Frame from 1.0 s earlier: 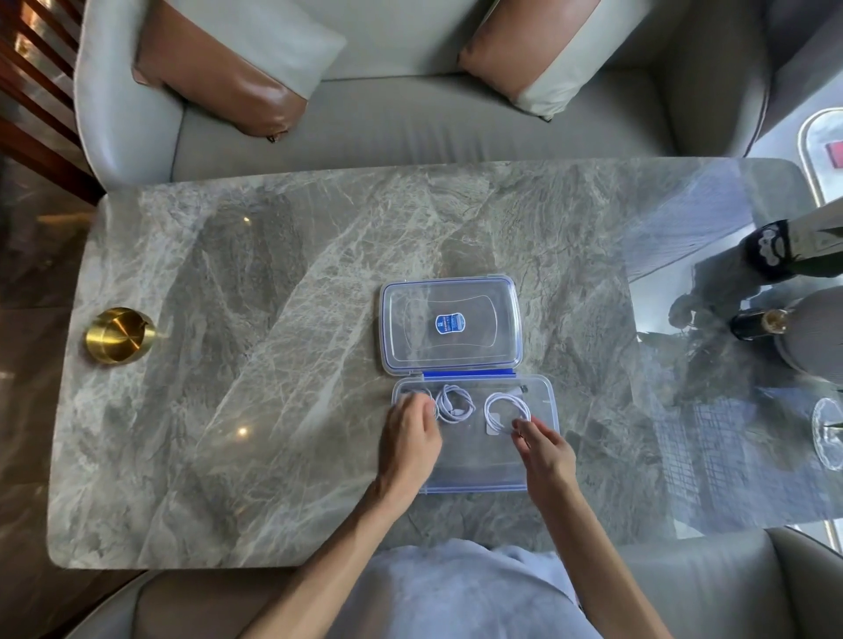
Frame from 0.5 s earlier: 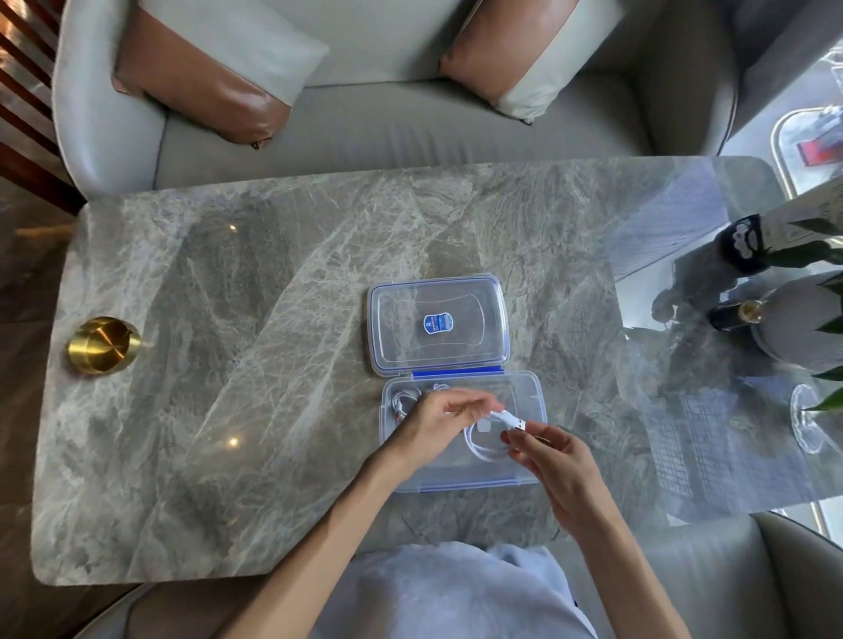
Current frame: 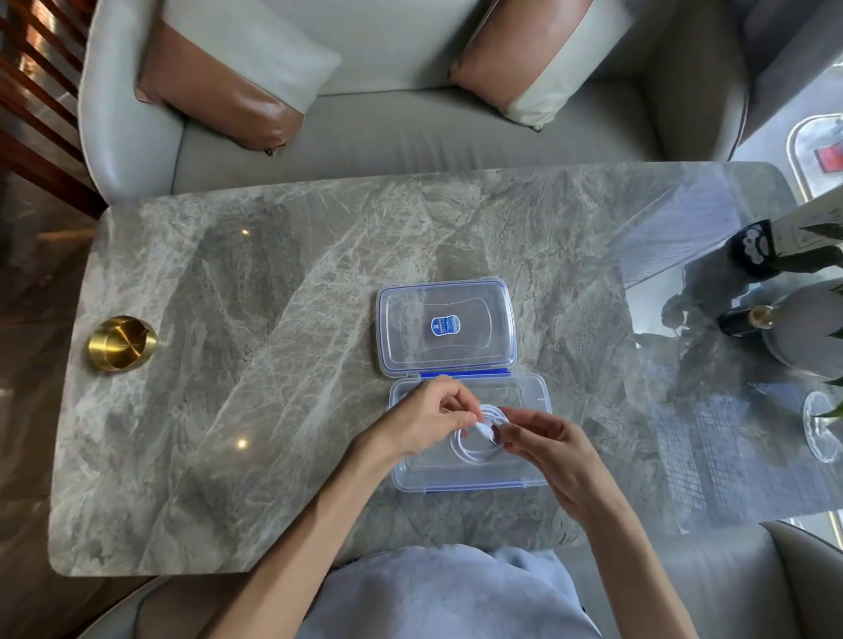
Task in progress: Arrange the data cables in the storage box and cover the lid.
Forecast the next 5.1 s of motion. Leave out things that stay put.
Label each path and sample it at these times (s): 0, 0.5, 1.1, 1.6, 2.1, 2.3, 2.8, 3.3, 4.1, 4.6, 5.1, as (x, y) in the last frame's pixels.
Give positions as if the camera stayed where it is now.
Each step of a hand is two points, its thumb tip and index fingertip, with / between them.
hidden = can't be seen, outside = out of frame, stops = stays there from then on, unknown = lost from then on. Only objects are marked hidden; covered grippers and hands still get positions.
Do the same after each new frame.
coiled white data cable: (479, 433) (468, 445) (478, 448) (485, 419) (500, 414) (499, 411) (490, 405) stops
clear plastic lid with blue label: (447, 325) (447, 325) (447, 325) (447, 325) (447, 325) (447, 325) (447, 325) (447, 325) (447, 325) (446, 315) (468, 366)
left hand: (474, 418)/(477, 412) (460, 444)/(486, 431) (479, 457)/(492, 457) (437, 408)/(446, 404) (483, 417)/(485, 411) (479, 418)/(489, 412) (400, 423)/(381, 399) (397, 423)/(386, 400) (380, 386)/(362, 371) (391, 322)/(375, 310) (380, 392)/(372, 366)
right hand: (501, 428)/(493, 414) (487, 437)/(474, 422) (490, 445)/(474, 426) (510, 420)/(502, 402) (513, 428)/(513, 419) (509, 427)/(512, 422) (493, 420)/(499, 415) (498, 417)/(516, 413) (530, 399)/(528, 379) (502, 323)/(504, 317) (559, 376)/(561, 349)

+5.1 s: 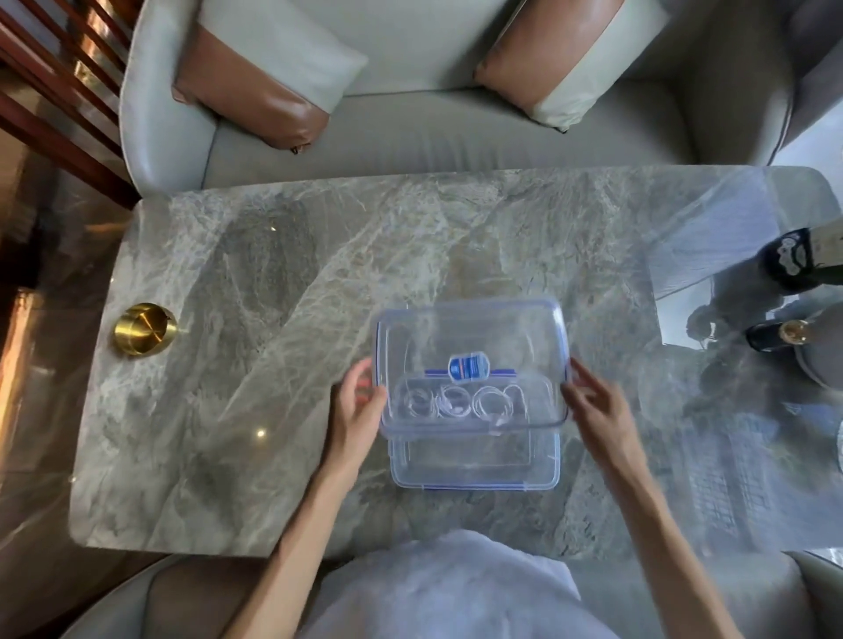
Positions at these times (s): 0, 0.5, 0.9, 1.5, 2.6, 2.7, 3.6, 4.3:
coiled white data cable: (494, 406) (494, 406) (494, 406) (494, 406) (462, 348) (462, 348) (428, 371) (440, 360)
clear plastic lid with blue label: (470, 366) (470, 431) (472, 432) (474, 430) (478, 375) (477, 376) (462, 371) (467, 336)
clear storage box with blue latches: (474, 432) (474, 432) (474, 432) (473, 431) (473, 378) (475, 379) (461, 378) (467, 343)
left hand: (381, 388)/(375, 362) (391, 446)/(387, 420) (399, 440)/(390, 424) (399, 437)/(387, 414) (435, 383)/(421, 375) (434, 382)/(418, 371) (463, 413)/(433, 411) (403, 369)/(391, 333)
right hand: (564, 382)/(568, 354) (542, 461)/(556, 429) (544, 457)/(560, 431) (548, 451)/(557, 425) (518, 406)/(508, 398) (518, 406)/(510, 398) (513, 360)/(500, 325) (527, 330)/(544, 312)

